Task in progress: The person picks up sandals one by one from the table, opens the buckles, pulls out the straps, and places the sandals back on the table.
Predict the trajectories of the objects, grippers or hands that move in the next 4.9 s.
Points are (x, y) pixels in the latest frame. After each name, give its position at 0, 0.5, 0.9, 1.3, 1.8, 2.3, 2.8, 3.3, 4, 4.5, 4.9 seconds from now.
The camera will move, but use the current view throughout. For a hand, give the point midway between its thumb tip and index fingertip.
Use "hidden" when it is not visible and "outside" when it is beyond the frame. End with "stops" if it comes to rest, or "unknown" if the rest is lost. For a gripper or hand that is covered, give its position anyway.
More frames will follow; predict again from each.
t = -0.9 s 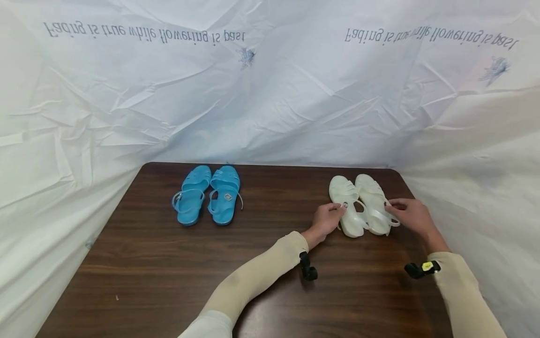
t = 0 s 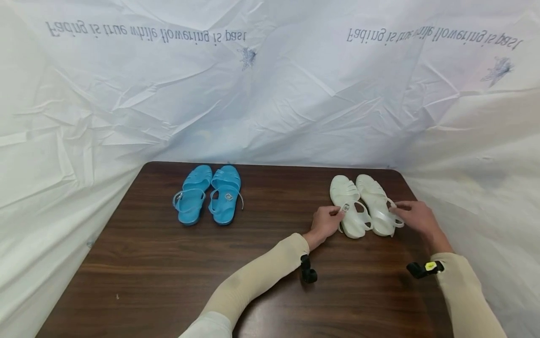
white sandal: (376, 205) (377, 205) (380, 201) (385, 190) (353, 186) (324, 194) (303, 205) (286, 222) (273, 233) stops
left hand: (347, 211) (342, 209) (345, 204) (349, 198) (352, 182) (328, 193) (304, 198) (283, 213) (271, 226) (268, 234) (271, 236)
right hand: (397, 207) (399, 209) (405, 200) (410, 186) (377, 178) (347, 185) (321, 199) (299, 216) (284, 236) (281, 241) (284, 242)

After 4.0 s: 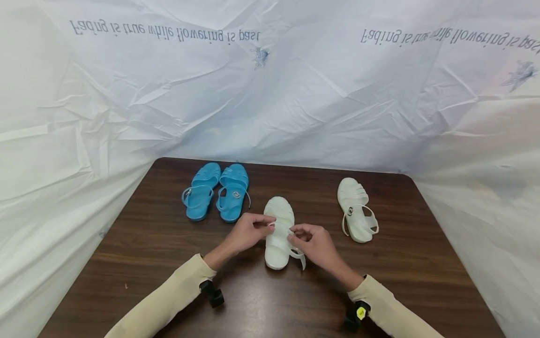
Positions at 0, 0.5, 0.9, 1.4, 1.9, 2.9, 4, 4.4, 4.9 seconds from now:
left hand: (277, 226) (274, 234) (277, 235) (293, 232) (294, 243) (289, 253) stops
right hand: (290, 236) (287, 241) (290, 242) (295, 246) (291, 253) (293, 256) (291, 251) stops

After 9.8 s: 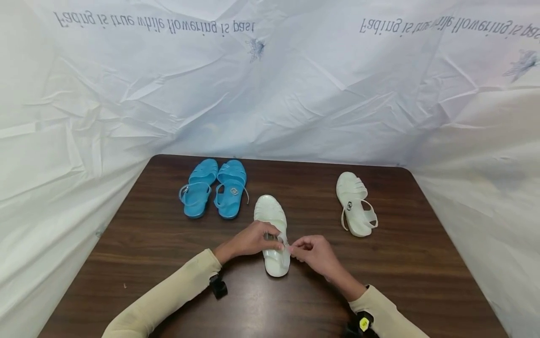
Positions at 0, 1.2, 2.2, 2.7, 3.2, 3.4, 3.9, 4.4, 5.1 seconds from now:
left hand: (286, 250) (286, 248) (287, 246) (283, 240) (289, 243) (283, 242) (279, 236) (286, 235) (284, 237)

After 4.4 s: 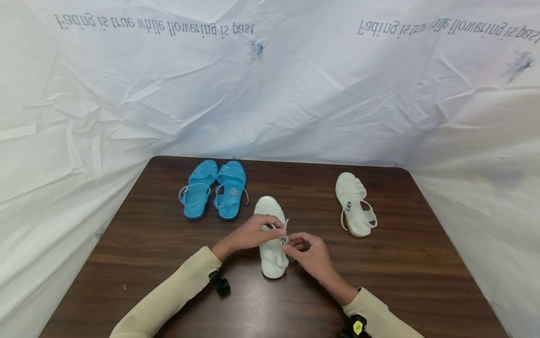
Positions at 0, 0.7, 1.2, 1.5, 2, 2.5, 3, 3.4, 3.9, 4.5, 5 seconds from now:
left hand: (286, 235) (284, 238) (281, 234) (281, 233) (279, 244) (272, 239) (273, 236) (277, 246) (278, 244) (280, 243) (284, 243)
right hand: (286, 245) (295, 251) (279, 241) (276, 247) (276, 248) (277, 249) (279, 249) (278, 252) (279, 250) stops

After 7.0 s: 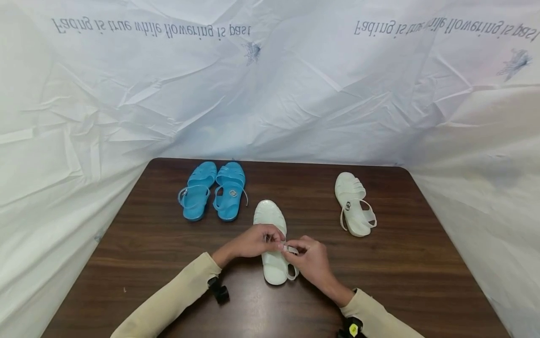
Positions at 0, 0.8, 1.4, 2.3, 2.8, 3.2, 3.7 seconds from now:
left hand: (282, 249) (276, 242) (285, 234) (268, 238) (268, 253) (271, 258) (272, 252)
right hand: (284, 252) (286, 253) (290, 241) (307, 254) (287, 254) (282, 257) (289, 252)

